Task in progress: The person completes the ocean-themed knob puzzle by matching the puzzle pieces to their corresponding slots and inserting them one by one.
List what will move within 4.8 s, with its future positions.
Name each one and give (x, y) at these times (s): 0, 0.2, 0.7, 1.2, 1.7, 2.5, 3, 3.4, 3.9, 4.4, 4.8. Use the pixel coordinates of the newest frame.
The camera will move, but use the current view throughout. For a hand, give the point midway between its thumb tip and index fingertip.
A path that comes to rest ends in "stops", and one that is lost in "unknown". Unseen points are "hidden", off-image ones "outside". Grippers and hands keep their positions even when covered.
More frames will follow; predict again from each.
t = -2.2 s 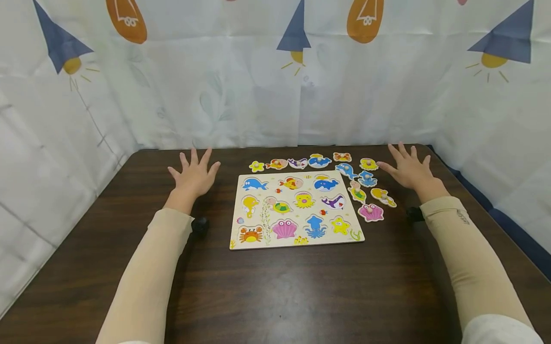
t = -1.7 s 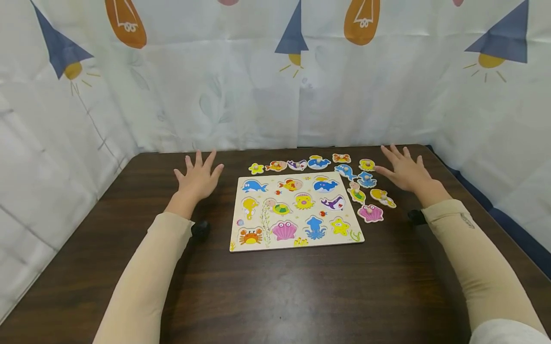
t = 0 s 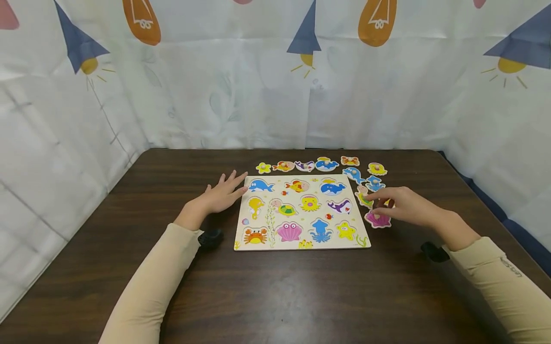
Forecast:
pink seashell puzzle piece: (378, 219) (378, 219) (378, 220) (378, 219) (377, 212) (341, 208) (321, 209) (307, 215) (292, 227) (289, 231) (288, 232)
right hand: (364, 208) (365, 212) (365, 218) (367, 221) (367, 212) (331, 208) (310, 210) (295, 215) (279, 228) (275, 231) (273, 234)

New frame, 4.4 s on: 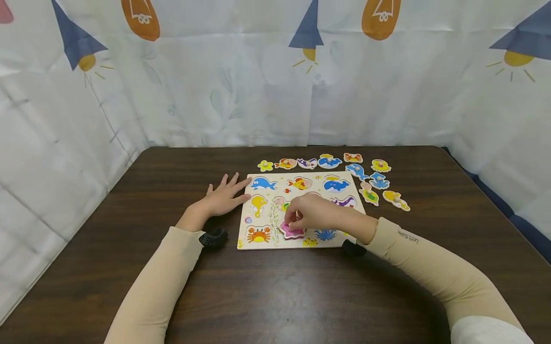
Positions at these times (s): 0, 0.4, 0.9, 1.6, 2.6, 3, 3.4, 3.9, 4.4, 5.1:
right hand: (279, 230) (277, 233) (278, 233) (292, 218) (357, 187) (362, 193) (361, 195) (363, 195) (362, 192) (352, 186)

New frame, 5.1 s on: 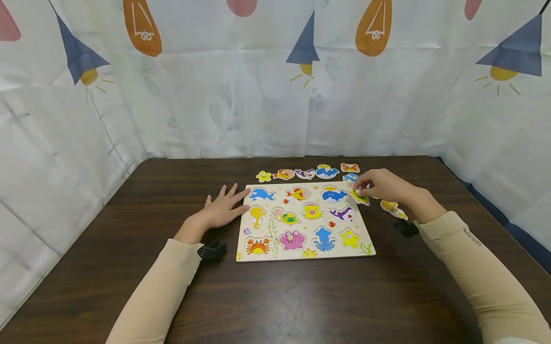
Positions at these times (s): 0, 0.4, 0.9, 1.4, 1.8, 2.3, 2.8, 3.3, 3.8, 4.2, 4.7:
green turtle puzzle piece: (359, 196) (339, 196) (309, 204) (291, 215) (288, 218) stops
right hand: (350, 195) (329, 195) (300, 204) (282, 214) (277, 217) (276, 219) (275, 218) (274, 220) (279, 215) (311, 193) (357, 194)

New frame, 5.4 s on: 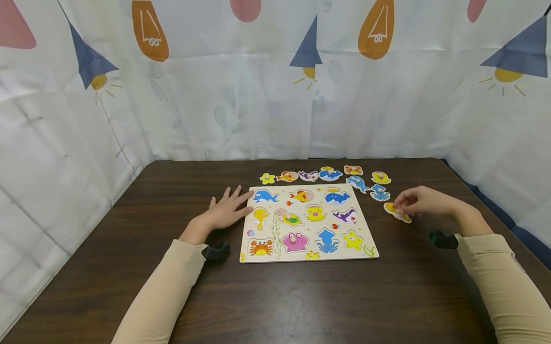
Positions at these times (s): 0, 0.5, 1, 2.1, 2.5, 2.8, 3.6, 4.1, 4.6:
yellow seahorse puzzle piece: (397, 212) (397, 212) (396, 209) (347, 199) (328, 198) (309, 204) (280, 208) (263, 222) (259, 220)
right hand: (390, 212) (391, 215) (389, 212) (340, 202) (320, 201) (302, 205) (270, 211) (253, 223) (248, 221)

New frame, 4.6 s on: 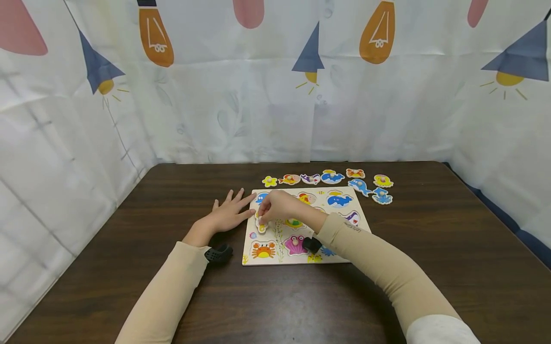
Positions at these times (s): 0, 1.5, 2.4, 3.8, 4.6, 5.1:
right hand: (250, 223) (251, 222) (309, 179) (374, 190) (374, 195) (376, 197)

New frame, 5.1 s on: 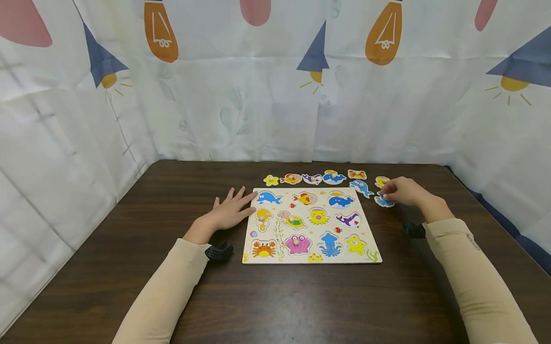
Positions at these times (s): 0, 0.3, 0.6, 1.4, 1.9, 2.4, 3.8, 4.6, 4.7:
blue squid puzzle piece: (384, 200) (382, 201) (376, 205) (350, 221) (339, 238) (332, 245) stops
right hand: (378, 198) (375, 199) (369, 203) (343, 219) (330, 237) (324, 243) (320, 246) stops

